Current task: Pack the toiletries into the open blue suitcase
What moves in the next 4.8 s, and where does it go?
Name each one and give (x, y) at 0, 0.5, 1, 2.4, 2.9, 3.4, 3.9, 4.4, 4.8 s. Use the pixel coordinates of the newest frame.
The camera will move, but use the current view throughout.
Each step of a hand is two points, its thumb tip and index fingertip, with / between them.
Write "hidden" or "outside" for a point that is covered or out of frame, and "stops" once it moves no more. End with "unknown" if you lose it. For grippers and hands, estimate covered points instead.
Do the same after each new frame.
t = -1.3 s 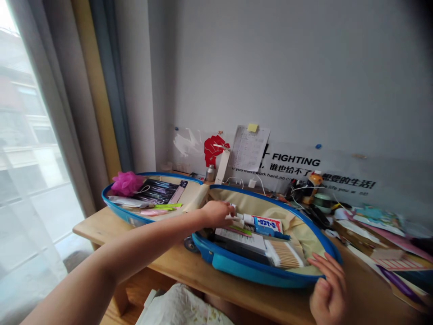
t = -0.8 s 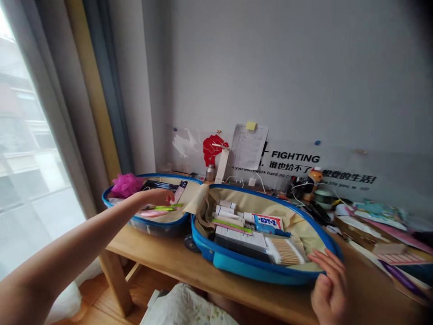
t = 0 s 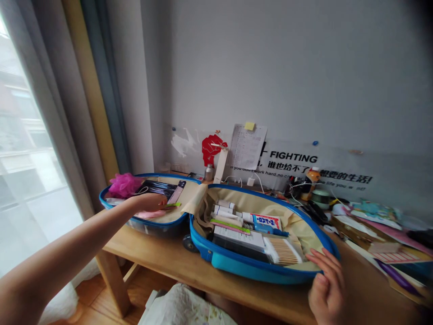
slim green and pink packet: (161, 208) (180, 188) (230, 211) (238, 230) (239, 231) (232, 227) stops
slim green and pink packet: (172, 205) (172, 205) (172, 205) (172, 205) (172, 205) (172, 205) (170, 207) (182, 178) (235, 213)
left hand: (167, 209)/(167, 205) (180, 191)/(178, 194) (222, 212)/(223, 214) (231, 237)/(230, 230) (233, 239)/(233, 230) (190, 190)/(191, 189) (168, 209)/(167, 205) (182, 185)/(182, 184) (226, 219)/(232, 209)

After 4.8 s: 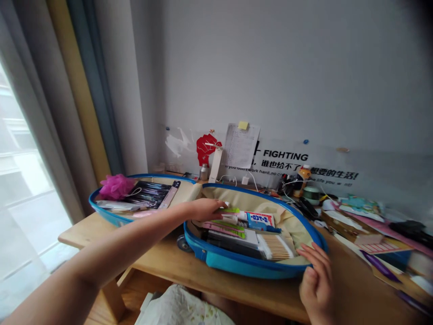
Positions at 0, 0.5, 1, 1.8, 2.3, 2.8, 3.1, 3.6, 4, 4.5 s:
slim green and pink packet: (229, 211) (236, 226) (236, 228) (225, 223) stops
pink oval case: (144, 213) (144, 213) (144, 213) (144, 213) (147, 213) (157, 200) (207, 194) (227, 231) (228, 235) (228, 241)
left hand: (221, 218)/(226, 208) (224, 232)/(231, 223) (223, 230)/(228, 225) (162, 184)/(171, 181) (132, 217)/(154, 205) (156, 194)/(157, 199) (201, 196)/(209, 193) (223, 231)/(227, 227) (227, 246)/(238, 225) (226, 251)/(239, 231)

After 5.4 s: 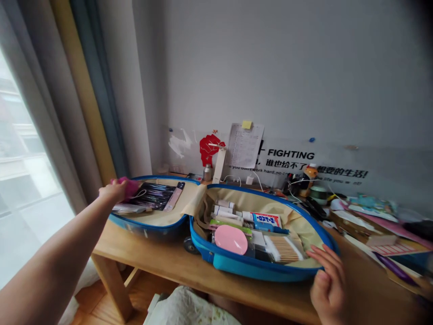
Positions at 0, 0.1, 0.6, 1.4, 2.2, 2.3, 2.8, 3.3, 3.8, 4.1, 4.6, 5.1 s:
magenta bath pouf: (127, 188) (128, 189) (202, 169) (278, 214) (282, 218) stops
white plastic packet: (131, 209) (131, 209) (131, 209) (131, 209) (131, 209) (131, 209) (131, 209) (166, 200) (201, 191) (226, 185) (264, 219) (254, 220)
left hand: (135, 191)/(129, 184) (131, 189)/(127, 185) (195, 177)/(194, 165) (270, 225)/(269, 213) (275, 234)/(282, 221) (272, 233)/(280, 220) (157, 210)/(164, 198) unknown

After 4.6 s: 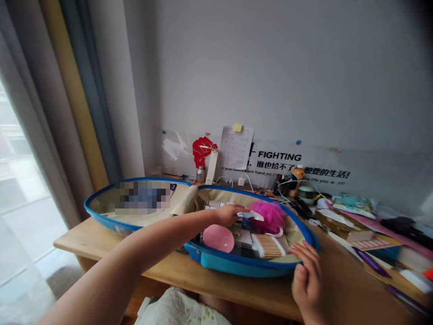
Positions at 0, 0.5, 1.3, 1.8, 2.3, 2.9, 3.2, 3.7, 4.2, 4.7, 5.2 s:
dark toothbrush multipack: (145, 196) (145, 196) (145, 196) (147, 197) (151, 189) (207, 207) (213, 219) stops
left hand: (242, 217)/(250, 211) (248, 235)/(251, 225) (184, 191)/(192, 179) (149, 211)/(160, 195) (143, 193)/(152, 190) (194, 206)/(208, 206) (202, 213)/(215, 217) (203, 215)/(216, 222) (195, 219)/(215, 226) (217, 218)/(223, 205) (224, 236)/(224, 215)

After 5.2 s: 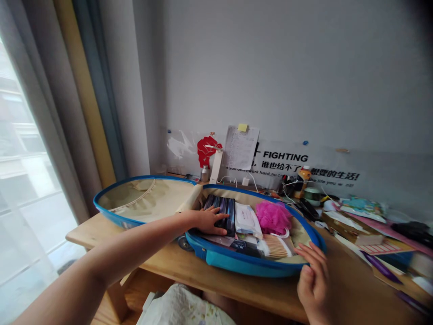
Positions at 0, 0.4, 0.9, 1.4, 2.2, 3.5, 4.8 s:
open blue suitcase: (204, 227) (204, 227) (204, 227) (204, 227) (204, 227) (235, 229) (252, 234)
dark toothbrush multipack: (219, 219) (218, 220) (219, 219) (218, 219) (218, 219) (218, 219) (280, 225)
left hand: (229, 235)/(228, 215) (228, 236)/(228, 216) (227, 236)/(228, 216) (213, 212)/(217, 200) (151, 226)/(156, 225) (195, 237)/(200, 239) (151, 222)/(155, 207)
right hand: (305, 267)/(294, 251) (306, 267)/(294, 251) (305, 267)/(293, 251) (305, 267)/(293, 251) (310, 266)/(298, 249) (287, 230)/(287, 232) (298, 217)/(300, 220)

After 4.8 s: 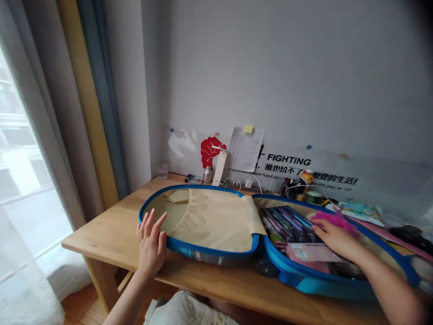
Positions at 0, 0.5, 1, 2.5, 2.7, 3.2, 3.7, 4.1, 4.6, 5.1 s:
white plastic packet: (302, 227) (302, 227) (302, 227) (302, 227) (302, 227) (305, 228) (303, 224) (302, 220) (210, 197) (167, 219)
dark toothbrush multipack: (294, 231) (253, 187) (193, 205) stops
left hand: (161, 229)/(164, 211) (162, 222)/(165, 208) (161, 226)/(164, 210) (163, 225)/(167, 211) (162, 225)/(167, 212) (162, 226)/(166, 212) (162, 226)/(167, 213) (163, 226)/(167, 213) (163, 225)/(158, 207) (162, 226)/(152, 208)
right hand: (309, 222)/(311, 225) (270, 181)/(262, 177) (197, 194)/(196, 191) (196, 221)/(183, 214) (207, 202)/(198, 193) (284, 212)/(290, 215) unknown

